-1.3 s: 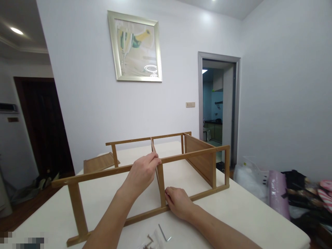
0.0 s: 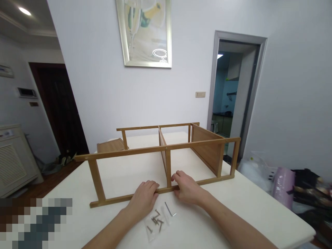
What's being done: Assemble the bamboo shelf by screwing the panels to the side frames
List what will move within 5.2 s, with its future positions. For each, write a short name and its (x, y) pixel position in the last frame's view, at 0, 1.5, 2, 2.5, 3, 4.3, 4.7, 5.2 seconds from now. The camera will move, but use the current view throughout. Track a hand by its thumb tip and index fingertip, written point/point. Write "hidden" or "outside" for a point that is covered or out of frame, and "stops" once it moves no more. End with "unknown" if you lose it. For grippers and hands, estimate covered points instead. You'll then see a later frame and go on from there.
bamboo shelf frame: (167, 160) (165, 160) (166, 160) (166, 159) (166, 158) (163, 149) (163, 145) (165, 142)
left hand: (155, 192)/(159, 189) (155, 190)/(160, 190) (155, 190)/(160, 191) (159, 189)/(161, 189) (157, 187)/(159, 190) (163, 187)/(162, 191) (158, 166)/(163, 169) (161, 160)/(163, 161)
right hand: (177, 190)/(172, 183) (165, 195)/(163, 195) (158, 207)/(157, 209) (175, 176)/(170, 173) (176, 179)/(167, 173) (171, 177)/(169, 177) (174, 173)/(168, 170) (177, 170)/(170, 159)

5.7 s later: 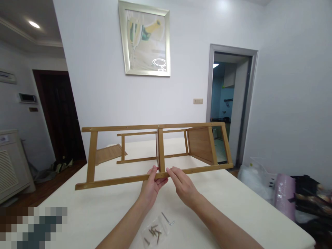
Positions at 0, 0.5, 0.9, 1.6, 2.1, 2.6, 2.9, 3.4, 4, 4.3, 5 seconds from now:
bamboo shelf frame: (161, 148) (162, 148) (162, 148) (162, 148) (162, 149) (163, 152) (164, 154) stops
left hand: (156, 166)/(159, 168) (155, 165)/(159, 167) (155, 165)/(159, 168) (151, 164)/(158, 168) (152, 164)/(160, 168) (153, 168)/(161, 171) (153, 170)/(160, 173) (154, 170)/(160, 173) (154, 170)/(160, 174) (155, 170)/(160, 173) (155, 173)/(160, 175)
right hand: (175, 178)/(167, 168) (173, 176)/(167, 172) (168, 179)/(165, 178) (165, 179)/(163, 179) (165, 177)/(161, 177) (166, 182)/(165, 187) (167, 186)/(164, 189) (166, 184)/(164, 189) (166, 182)/(166, 188) (162, 184)/(168, 186) (167, 188)/(164, 189)

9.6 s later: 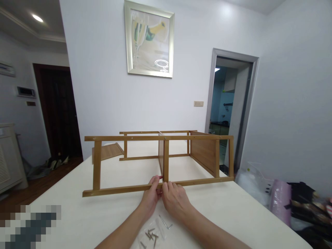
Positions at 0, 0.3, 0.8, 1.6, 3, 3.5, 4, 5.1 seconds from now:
bamboo shelf frame: (165, 158) (165, 158) (165, 157) (165, 158) (163, 157) (162, 164) stops
metal hex key: (164, 223) (164, 223) (164, 223) (164, 223) (164, 223) (164, 223) hidden (164, 213)
left hand: (158, 176)/(162, 176) (158, 175)/(162, 176) (158, 176)/(162, 175) (158, 176)/(162, 175) (155, 175)/(162, 185) (158, 188)/(157, 191) (156, 192)/(158, 194) (157, 192)/(158, 195)
right hand: (166, 190)/(164, 190) (167, 189)/(165, 190) (166, 191)/(164, 189) (166, 191)/(164, 189) (175, 184)/(173, 184) (174, 191)/(172, 192) (166, 214)/(163, 208) (171, 215)/(170, 219)

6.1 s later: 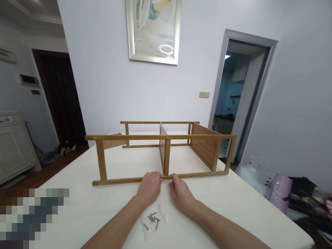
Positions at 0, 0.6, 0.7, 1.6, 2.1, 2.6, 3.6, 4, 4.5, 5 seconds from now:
right hand: (172, 183)/(169, 181) (167, 181)/(172, 179) (166, 181)/(172, 179) (165, 181)/(168, 180) (163, 186)/(167, 181) (165, 186)/(166, 183) (169, 186)/(169, 182) (170, 188)/(170, 188) (168, 187)/(170, 194) (166, 187)/(166, 190)

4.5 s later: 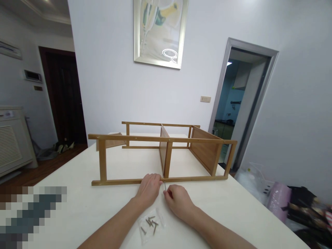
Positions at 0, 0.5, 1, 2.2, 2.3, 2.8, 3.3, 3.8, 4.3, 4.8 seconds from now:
left hand: (160, 180)/(160, 181) (159, 180)/(160, 181) (160, 180)/(161, 181) (159, 180)/(160, 181) (159, 180)/(160, 181) (159, 180)/(160, 181) (159, 180)/(160, 181) (159, 180)/(160, 183) (158, 182)/(159, 185) (158, 183)/(158, 187)
right hand: (167, 190)/(168, 198) (165, 190)/(165, 193) (162, 192)/(165, 193) (168, 189)/(167, 195) (169, 190)/(167, 195) (169, 192)/(166, 194) (168, 192)/(169, 189) (167, 192)/(168, 195) (169, 196)/(166, 197) (166, 200)/(166, 202)

